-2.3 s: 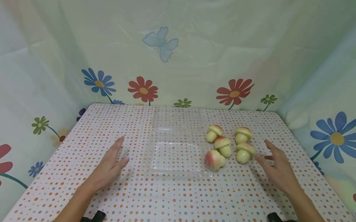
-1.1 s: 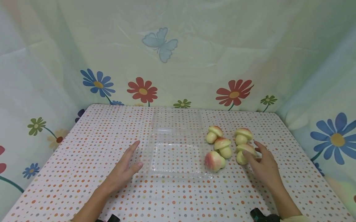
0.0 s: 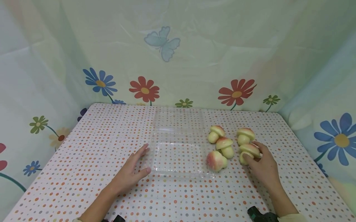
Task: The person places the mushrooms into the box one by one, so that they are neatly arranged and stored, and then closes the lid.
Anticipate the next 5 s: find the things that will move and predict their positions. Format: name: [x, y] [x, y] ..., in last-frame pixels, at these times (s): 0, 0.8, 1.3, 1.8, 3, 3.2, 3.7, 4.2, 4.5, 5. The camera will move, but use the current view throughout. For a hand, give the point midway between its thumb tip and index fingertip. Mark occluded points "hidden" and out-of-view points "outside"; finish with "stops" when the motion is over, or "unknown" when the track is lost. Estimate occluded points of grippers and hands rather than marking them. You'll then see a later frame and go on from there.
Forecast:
toy mushroom with red-tinted cap: [248, 153] [250, 149] [249, 144] [245, 141] [229, 135] [226, 134] [217, 132] [209, 133] [204, 133] [194, 133]
right hand: [258, 148] [261, 145] [259, 140] [256, 136] [239, 131] [234, 130] [226, 130] [217, 130] [212, 130] [202, 131]

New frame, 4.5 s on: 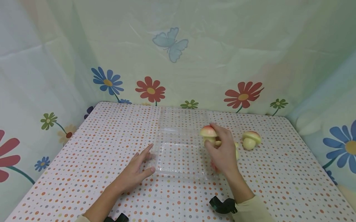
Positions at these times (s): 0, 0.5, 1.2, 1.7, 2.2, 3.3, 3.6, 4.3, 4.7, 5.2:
toy mushroom with red-tinted cap: [209, 134] [199, 135] [187, 137] [180, 139] [174, 140] [166, 144] stops
right hand: [217, 132] [207, 132] [195, 135] [188, 136] [181, 138] [174, 141] [174, 141] [179, 137] [184, 137] [192, 137]

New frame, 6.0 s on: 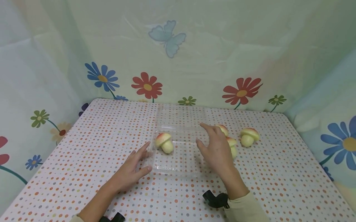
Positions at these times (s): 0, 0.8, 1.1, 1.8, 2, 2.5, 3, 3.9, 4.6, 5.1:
toy mushroom with red-tinted cap: [232, 147] [232, 147] [232, 147] [227, 145] [227, 145] [228, 144] [230, 144] [234, 139] [231, 131] [225, 129]
right hand: [207, 132] [228, 130] [232, 132] [234, 141] [234, 141] [238, 142] [240, 142] [243, 136] [240, 130] [233, 127]

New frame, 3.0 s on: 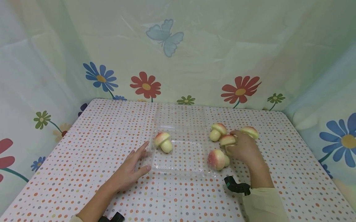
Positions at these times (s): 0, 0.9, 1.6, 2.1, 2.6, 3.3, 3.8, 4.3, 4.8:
toy mushroom with red-tinted cap: [228, 143] [233, 137] [229, 130] [222, 128] [215, 128] [205, 130] [198, 131] [189, 135] [186, 138]
right hand: [239, 141] [242, 135] [239, 128] [231, 126] [224, 126] [213, 129] [206, 130] [197, 135] [194, 137]

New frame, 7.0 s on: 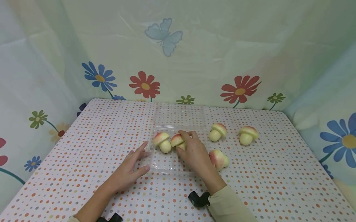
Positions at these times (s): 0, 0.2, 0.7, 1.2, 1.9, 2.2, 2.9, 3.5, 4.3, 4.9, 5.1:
right hand: [186, 139] [186, 139] [189, 138] [190, 137] [196, 133] [201, 131] [210, 137] [219, 139] [225, 149] [222, 157] [220, 160]

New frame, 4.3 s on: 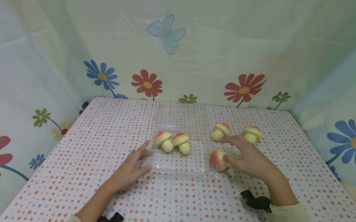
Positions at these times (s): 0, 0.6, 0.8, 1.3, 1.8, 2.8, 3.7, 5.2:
toy mushroom with red-tinted cap: [219, 160] [220, 161] [221, 163] [222, 160] [225, 156] [227, 140] [222, 135] [205, 135]
right hand: [229, 149] [225, 158] [224, 161] [226, 156] [230, 150] [236, 134] [230, 128] [212, 130]

